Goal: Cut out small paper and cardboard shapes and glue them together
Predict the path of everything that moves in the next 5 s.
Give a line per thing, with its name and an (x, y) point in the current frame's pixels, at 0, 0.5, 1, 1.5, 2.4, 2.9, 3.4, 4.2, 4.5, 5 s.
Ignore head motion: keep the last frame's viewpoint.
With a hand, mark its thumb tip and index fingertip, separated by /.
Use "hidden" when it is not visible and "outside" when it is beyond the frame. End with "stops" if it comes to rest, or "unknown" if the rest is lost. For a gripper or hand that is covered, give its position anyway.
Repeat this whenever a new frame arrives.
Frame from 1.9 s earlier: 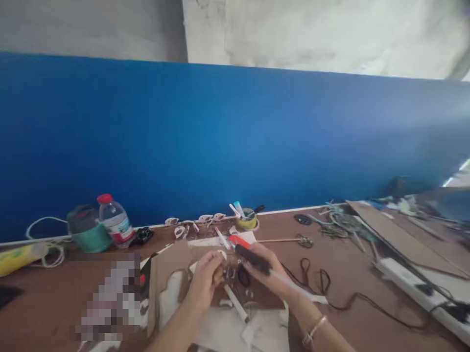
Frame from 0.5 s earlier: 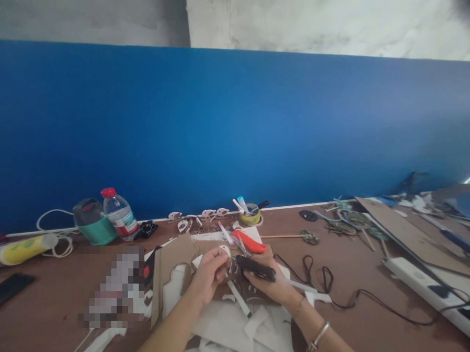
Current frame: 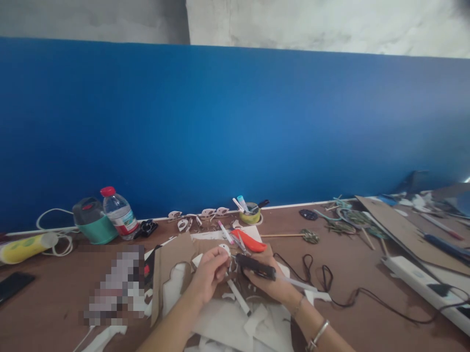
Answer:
black hot glue gun: (256, 267) (256, 266) (256, 270) (257, 274) (278, 244) (282, 244) stops
round white paper cutout: (225, 250) (225, 250) (225, 250) (225, 250) (225, 250) (223, 250) (221, 250) (231, 236) (233, 237) (232, 243)
left hand: (229, 254)/(226, 260) (230, 257)/(226, 262) (229, 254)/(225, 260) (230, 253)/(225, 261) (220, 243)/(217, 252) (224, 244)/(222, 250) (210, 238)/(210, 244) (217, 243)/(217, 250) (218, 244)/(218, 250) (220, 245)/(219, 253)
right hand: (245, 271)/(252, 278) (245, 271)/(252, 277) (245, 275)/(251, 280) (252, 273)/(254, 274) (286, 244)/(280, 234) (224, 248)/(229, 252) (232, 256)/(221, 247) (234, 237)/(234, 229) (232, 242)/(230, 232) (231, 240)/(235, 244)

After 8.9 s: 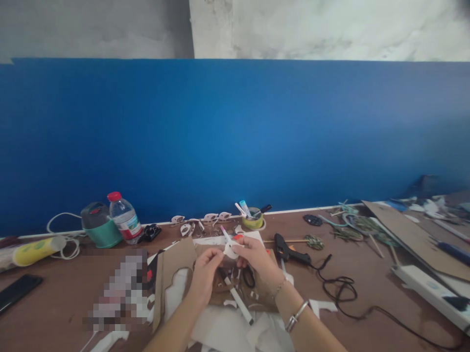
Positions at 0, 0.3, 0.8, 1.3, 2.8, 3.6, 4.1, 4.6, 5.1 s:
round white paper cutout: (231, 250) (231, 250) (231, 250) (230, 250) (230, 250) (234, 241) (226, 248) stops
left hand: (224, 254)/(223, 260) (224, 253)/(223, 259) (223, 251)/(222, 259) (222, 251)/(221, 259) (223, 251)/(221, 259) (222, 248)/(222, 243) (223, 248)/(220, 253) (222, 249)/(219, 255) (222, 251)/(213, 256)
right hand: (230, 246)/(234, 251) (230, 246)/(234, 251) (231, 245)/(234, 249) (229, 247)/(232, 250) (229, 247)/(232, 250) (236, 237)/(238, 244) (240, 238)/(236, 242) (240, 264)/(240, 263) (241, 265)/(235, 258)

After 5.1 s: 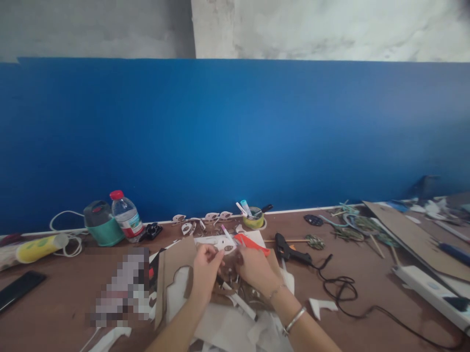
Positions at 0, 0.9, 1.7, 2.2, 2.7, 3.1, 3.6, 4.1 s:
left hand: (223, 250)/(215, 255) (229, 259)/(230, 258) (226, 257)/(228, 258) (225, 258)/(228, 262) (224, 257)/(227, 259) (224, 258)/(227, 261) (223, 256)/(226, 260) (223, 259)/(229, 255)

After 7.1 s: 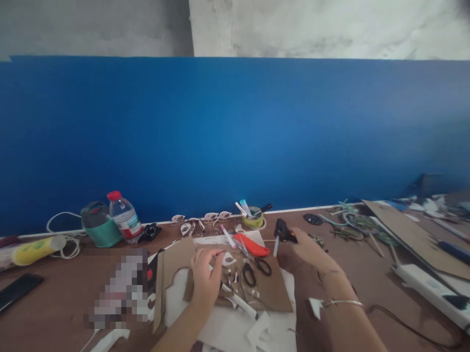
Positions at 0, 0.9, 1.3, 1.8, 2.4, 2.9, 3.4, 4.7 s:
black hot glue gun: (283, 233) (248, 244) stops
right hand: (291, 243)/(285, 233) (242, 257)/(244, 259) stops

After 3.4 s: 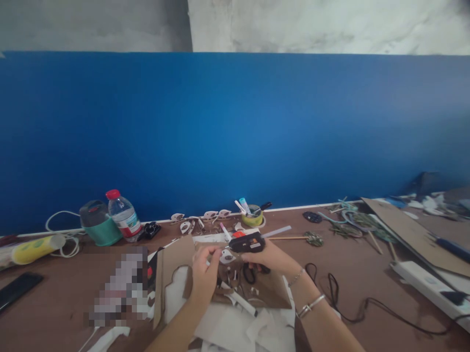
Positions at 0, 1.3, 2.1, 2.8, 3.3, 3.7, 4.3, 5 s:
black hot glue gun: (248, 242) (246, 245) (283, 244) stops
round white paper cutout: (227, 257) (227, 257) (227, 257) (225, 255) (231, 239) stops
right hand: (241, 258)/(243, 257) (241, 259)/(242, 258) (296, 247)/(284, 241) (231, 260)/(226, 252) (235, 237)/(236, 237) stops

